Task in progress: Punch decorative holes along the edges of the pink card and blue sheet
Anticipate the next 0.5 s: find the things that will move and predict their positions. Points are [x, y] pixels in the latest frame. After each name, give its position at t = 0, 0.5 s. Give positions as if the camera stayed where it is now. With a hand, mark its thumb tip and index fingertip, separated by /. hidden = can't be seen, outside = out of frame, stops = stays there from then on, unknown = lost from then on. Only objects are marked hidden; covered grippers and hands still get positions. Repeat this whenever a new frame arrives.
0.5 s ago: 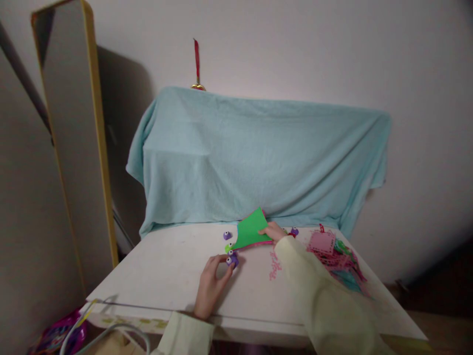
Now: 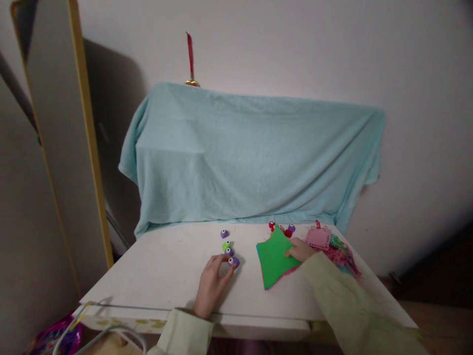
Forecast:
stack of colored paper with green top sheet: [273, 242] [299, 258]
purple craft punch: [230, 252] [244, 245]
left hand: [233, 264]/[233, 260] [246, 245]/[245, 244]

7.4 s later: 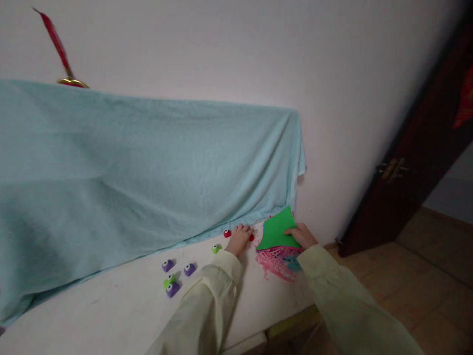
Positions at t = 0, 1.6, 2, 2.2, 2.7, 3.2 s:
stack of colored paper with green top sheet: [279, 231] [268, 234] [260, 255] [252, 277] [223, 299] [223, 299]
red craft punch: hidden [223, 263] [217, 267] [194, 252] [196, 256] [196, 256]
left hand: [250, 237]/[254, 234] [226, 269]/[227, 263] [216, 273]/[220, 270] [194, 257]/[198, 252] [190, 258]/[189, 252] [173, 294]/[171, 276]
right hand: [286, 232]/[282, 231] [271, 233]/[270, 232] unknown

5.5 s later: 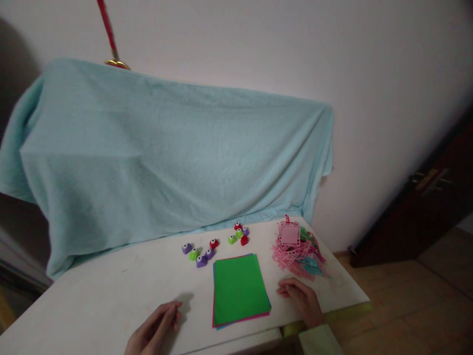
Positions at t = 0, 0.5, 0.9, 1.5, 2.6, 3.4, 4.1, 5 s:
stack of colored paper with green top sheet: [239, 289] [239, 289] [239, 289] [245, 300] stops
left hand: [176, 310]/[181, 308] [176, 311]/[181, 308] [177, 313]/[185, 310] [195, 353]/[209, 345] outside/[235, 322] [219, 351]/[225, 335] [217, 352]/[228, 327] outside/[230, 333]
right hand: [290, 285]/[282, 287] [289, 286]/[282, 288] [258, 323]/[256, 293] outside/[238, 321] [249, 325]/[245, 312] [254, 312]/[254, 313] [243, 342]/[242, 317] [249, 329]/[246, 311]

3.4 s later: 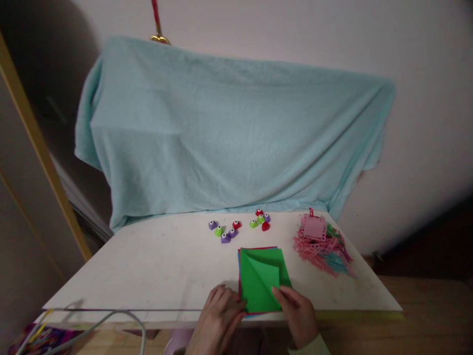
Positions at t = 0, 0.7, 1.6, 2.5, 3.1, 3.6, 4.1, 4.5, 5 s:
left hand: [243, 315]/[248, 304] [244, 316]/[253, 298] [244, 319]/[253, 304] [238, 320]/[246, 308] [262, 319]/[266, 287] [262, 309]/[266, 281] [252, 298]/[252, 290] [250, 300]/[241, 275] [256, 298]/[250, 275]
right hand: [275, 291]/[274, 292] [263, 314]/[263, 293] [270, 305]/[267, 289] [280, 295]/[274, 287] [276, 304]/[273, 288] [288, 292]/[285, 286] [289, 291]/[287, 285] [287, 289]/[285, 286] [283, 291]/[283, 298]

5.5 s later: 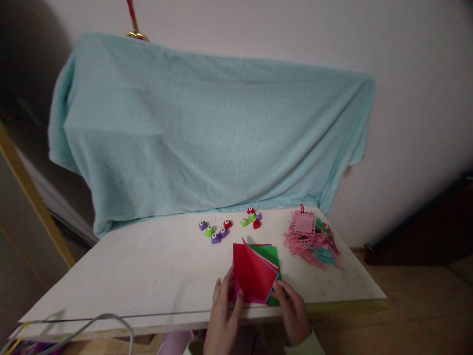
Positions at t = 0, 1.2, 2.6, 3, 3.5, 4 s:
blue paper sheet: hidden [249, 267] [253, 272] [210, 255] [178, 272] [175, 272]
left hand: [238, 293]/[233, 270] [271, 301]/[269, 280] [247, 282]/[246, 280] [186, 280]/[188, 270] [180, 285]/[171, 266] [239, 266]/[242, 263]
right hand: [277, 286]/[271, 291] [284, 292]/[277, 285] [292, 269]/[288, 261] [289, 263]/[281, 244] [237, 302]/[243, 283] [284, 282]/[279, 276]

